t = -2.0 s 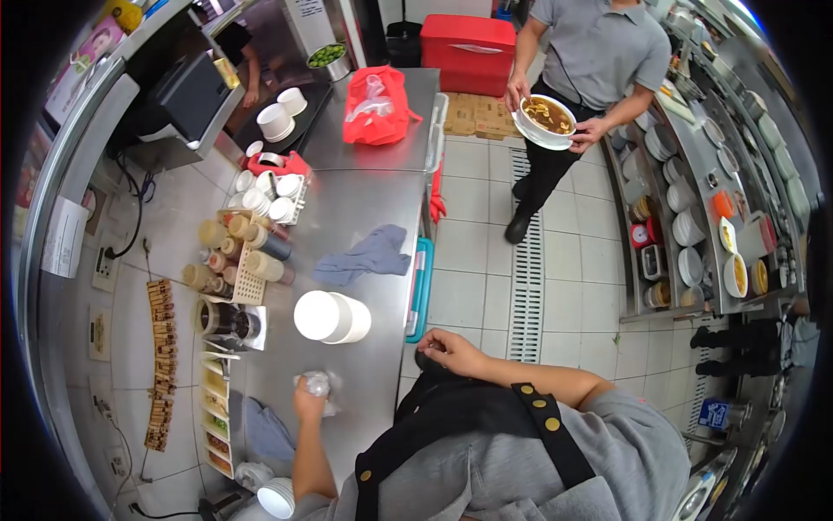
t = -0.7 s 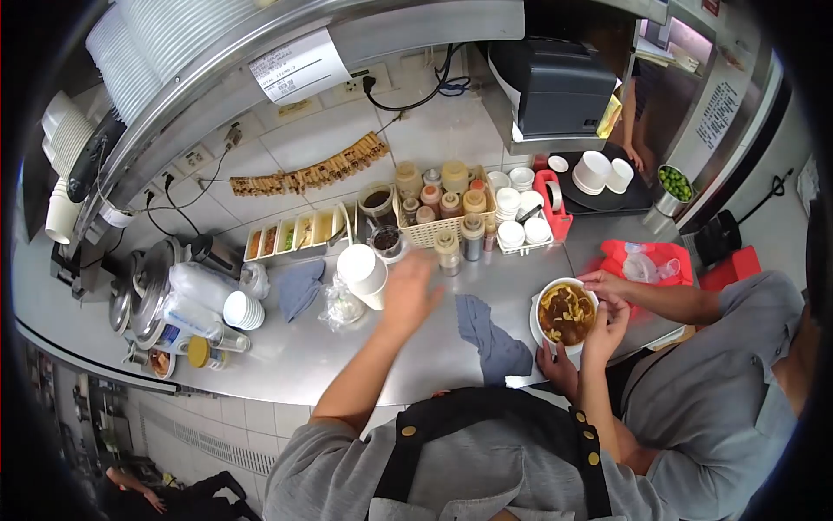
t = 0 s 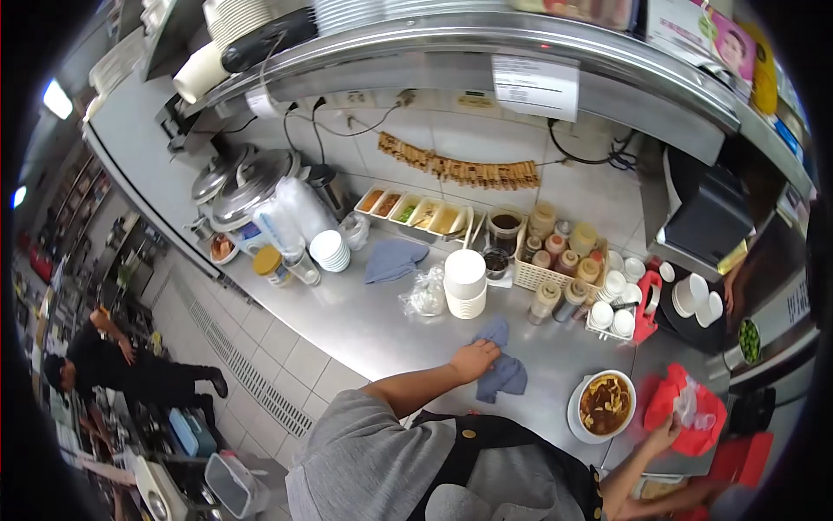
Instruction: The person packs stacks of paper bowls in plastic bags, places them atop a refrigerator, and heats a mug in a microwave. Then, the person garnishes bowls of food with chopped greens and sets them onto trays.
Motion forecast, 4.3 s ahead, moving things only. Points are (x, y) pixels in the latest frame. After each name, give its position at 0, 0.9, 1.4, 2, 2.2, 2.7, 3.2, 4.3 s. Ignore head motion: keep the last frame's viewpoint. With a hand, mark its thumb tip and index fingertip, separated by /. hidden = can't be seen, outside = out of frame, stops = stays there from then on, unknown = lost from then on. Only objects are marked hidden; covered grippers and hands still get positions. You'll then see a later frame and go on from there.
tall stack of white paper bowls: (465, 283) (465, 283) (465, 283) (465, 283) (465, 283) (465, 283) (465, 283) (435, 317)
blue wiping cloth: (498, 365) (491, 347) stops
white bowl of brown soup on a plate: (604, 404) (601, 405) (602, 403) (598, 387) stops
red bag with plastic packets: (685, 412) (685, 413) (685, 413) (685, 413) (685, 414) (708, 400) (712, 391) (712, 391)
left hand: (492, 369)/(496, 358) (612, 364)/(609, 375) (608, 360)/(612, 375) (596, 343)/(603, 356) (588, 338)/(588, 347) (547, 359)/(551, 367) (550, 312)/(532, 289) (408, 321)/(392, 291)
right hand: (671, 416)/(675, 413) (643, 417)/(625, 417) (643, 411)/(619, 399) (648, 397)/(634, 406) (676, 413)/(667, 410) (698, 389)/(699, 379) (681, 376)/(670, 380) (468, 315)/(473, 312)

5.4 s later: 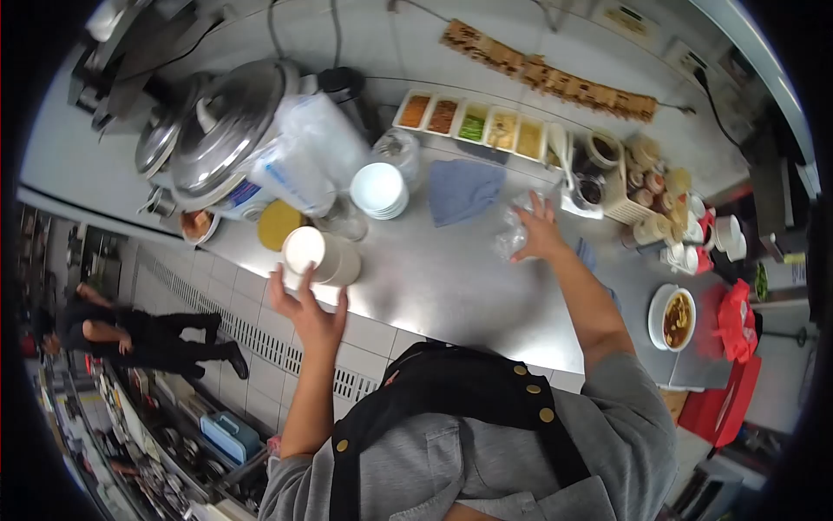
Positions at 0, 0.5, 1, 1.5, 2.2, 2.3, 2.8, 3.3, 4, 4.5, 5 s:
crumpled clear plastic bag: (518, 232) (424, 324) (257, 416) (183, 400) (128, 343) (126, 340) (98, 281) (132, 331) (97, 301) (77, 289) hidden
left hand: (341, 289)/(308, 266) (397, 386)/(353, 356) (268, 420)/(239, 409) (183, 397)/(177, 400) (129, 339)/(125, 344) (127, 338)/(123, 341) (100, 281)/(97, 282) (128, 325)/(130, 335) (97, 302)/(96, 305) (79, 289)/(76, 289) (94, 308)/(95, 307)
right hand: (518, 260)/(517, 209) (417, 338)/(415, 313) (252, 426)/(247, 409) (168, 341)/(173, 336) (135, 270)/(137, 273) (140, 265)/(145, 267) (168, 250)/(170, 250) (130, 242)/(131, 242) (127, 248)/(130, 245) (104, 245)/(106, 244) (115, 251)/(117, 250)

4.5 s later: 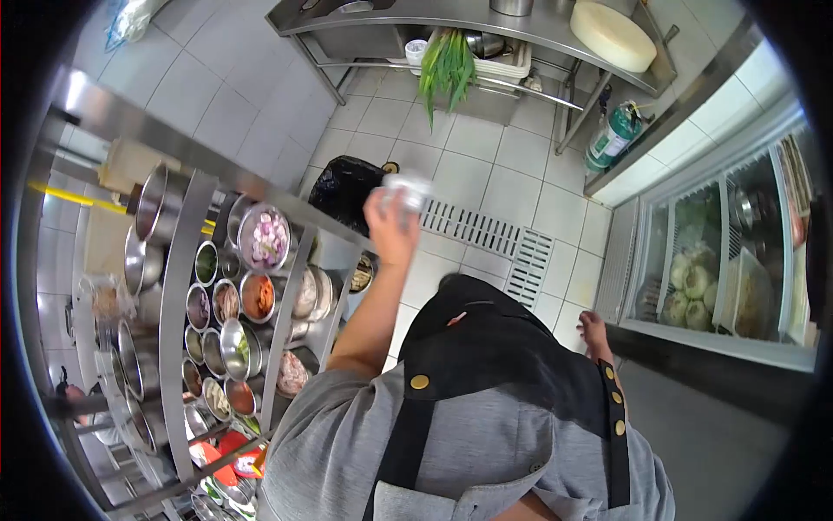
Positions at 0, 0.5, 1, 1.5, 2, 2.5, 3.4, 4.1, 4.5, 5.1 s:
left hand: (412, 215)/(402, 188) (373, 161)/(377, 160) (551, 178)/(555, 175) (553, 391)/(565, 394) (548, 470)/(553, 465) outside outside outside outside outside
right hand: (580, 314)/(580, 313) (547, 355)/(548, 355) (471, 386)/(468, 389) (412, 455)/(404, 443) (427, 461)/(421, 454) (405, 504)/(401, 498) outside outside outside outside

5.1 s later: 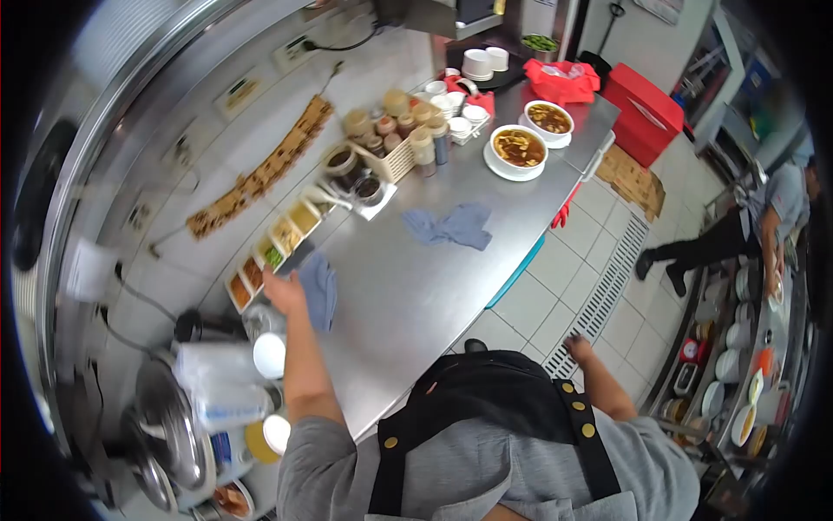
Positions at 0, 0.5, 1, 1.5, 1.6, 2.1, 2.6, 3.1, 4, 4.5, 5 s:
blue wiping cloth: (449, 225) (449, 225) (449, 225) (449, 225) (449, 225) (452, 221) (456, 246) (475, 238) (484, 229) (509, 224) (527, 193)
white bowl of brown soup on a plate: (518, 150) (518, 150) (518, 150) (518, 150) (518, 150) (518, 150) (518, 150) (518, 149) (497, 153) stops
rectangular tub of chopped greens: (271, 253) (263, 254) (311, 229) (454, 180) stops
left hand: (292, 274)/(266, 266) (268, 264)/(265, 257) (323, 261)/(322, 248) (463, 200)/(464, 194) (466, 196)/(467, 191) (493, 216)/(488, 202) (498, 245)/(496, 241) (512, 207)/(507, 208) (493, 181)/(485, 184) (551, 192)/(539, 179) (550, 155)/(543, 139)
right hand: (561, 345)/(564, 346) (528, 273)/(528, 273) (505, 240)/(506, 237) (544, 228)/(542, 220) (552, 209)/(554, 186) (544, 204)/(540, 188) (555, 175)/(557, 177) (547, 152)/(543, 156) (524, 177)/(526, 184) (540, 162)/(536, 164) (566, 148)/(569, 144)

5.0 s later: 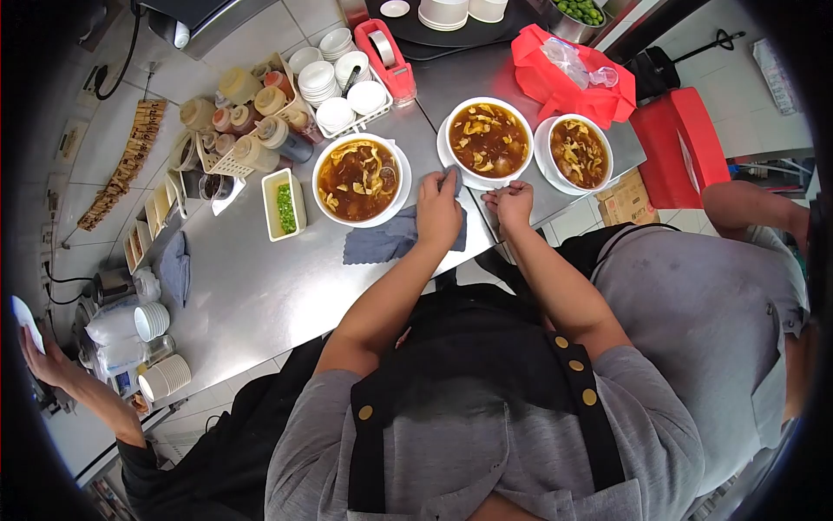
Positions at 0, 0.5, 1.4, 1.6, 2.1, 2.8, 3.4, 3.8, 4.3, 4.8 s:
blue wiping cloth: (401, 233) (441, 246) (374, 336) (390, 327) (403, 325) (445, 284) (455, 273) (492, 215) (523, 198) (540, 202)
left hand: (451, 202)/(453, 172) (456, 248)/(470, 234) (346, 422)/(336, 396) (404, 386)/(372, 372) (400, 383)/(390, 371) (450, 313)/(430, 299) (482, 277)/(467, 259) (516, 216)/(501, 194) (542, 177)/(533, 154) (559, 196)/(550, 177)
right hand: (500, 189)/(511, 182) (499, 194)/(502, 192) (374, 333)/(364, 323) (401, 365)/(391, 356) (409, 214)/(405, 212) (509, 171)/(501, 169) (497, 178)/(503, 174) (538, 188)/(540, 179) (608, 151)/(597, 147) (605, 159)/(593, 156)

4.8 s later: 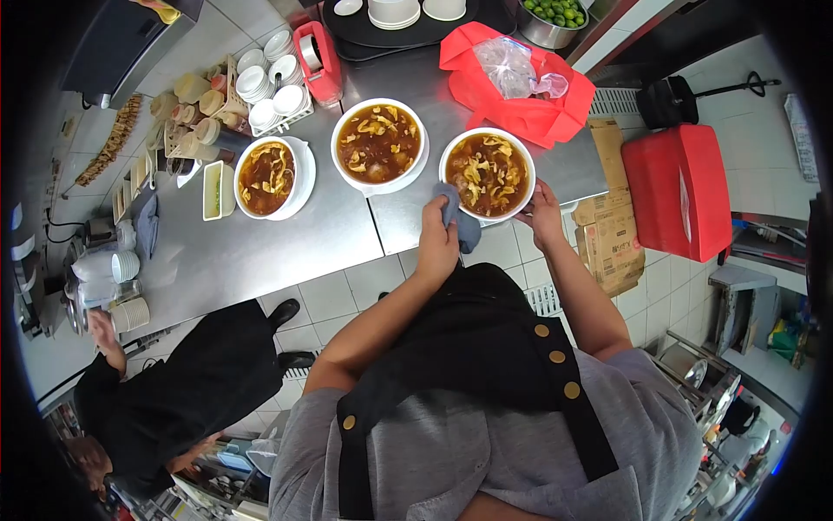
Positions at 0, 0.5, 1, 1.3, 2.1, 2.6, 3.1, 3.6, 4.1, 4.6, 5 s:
blue wiping cloth: (461, 219) (384, 254) (353, 246) (353, 246) (353, 246) (353, 246) (342, 239) (330, 232) (325, 236) stops
short stack of wide paper bowls: (393, 12) (393, 12) (393, 12) (389, 2) (331, 53) (187, 313) (178, 255) (165, 250) stops
short stack of small paper bowls: (444, 8) (444, 8) (444, 8) (444, 8) outside (347, 6) (224, 261) (185, 229) stops
left hand: (452, 220)/(443, 197) (351, 239)/(357, 221) (375, 177)/(361, 143) (441, 16)/outside (266, 50)/(305, 26) (171, 314)/(160, 325) (174, 254)/(148, 243) (216, 191)/(220, 187) (209, 188)/(211, 183) (252, 178)/(254, 167) (243, 177)/(245, 171)
right hand: (536, 184)/(528, 179) (543, 171)/(532, 171) (539, 164)/(529, 162) (557, 183)/(552, 174) (443, 8)/outside (332, 28)/outside (226, 275)/(192, 271) (294, 265)/(276, 259) (457, 304)/(453, 300) (482, 320)/(486, 317) (487, 312)/(489, 309)

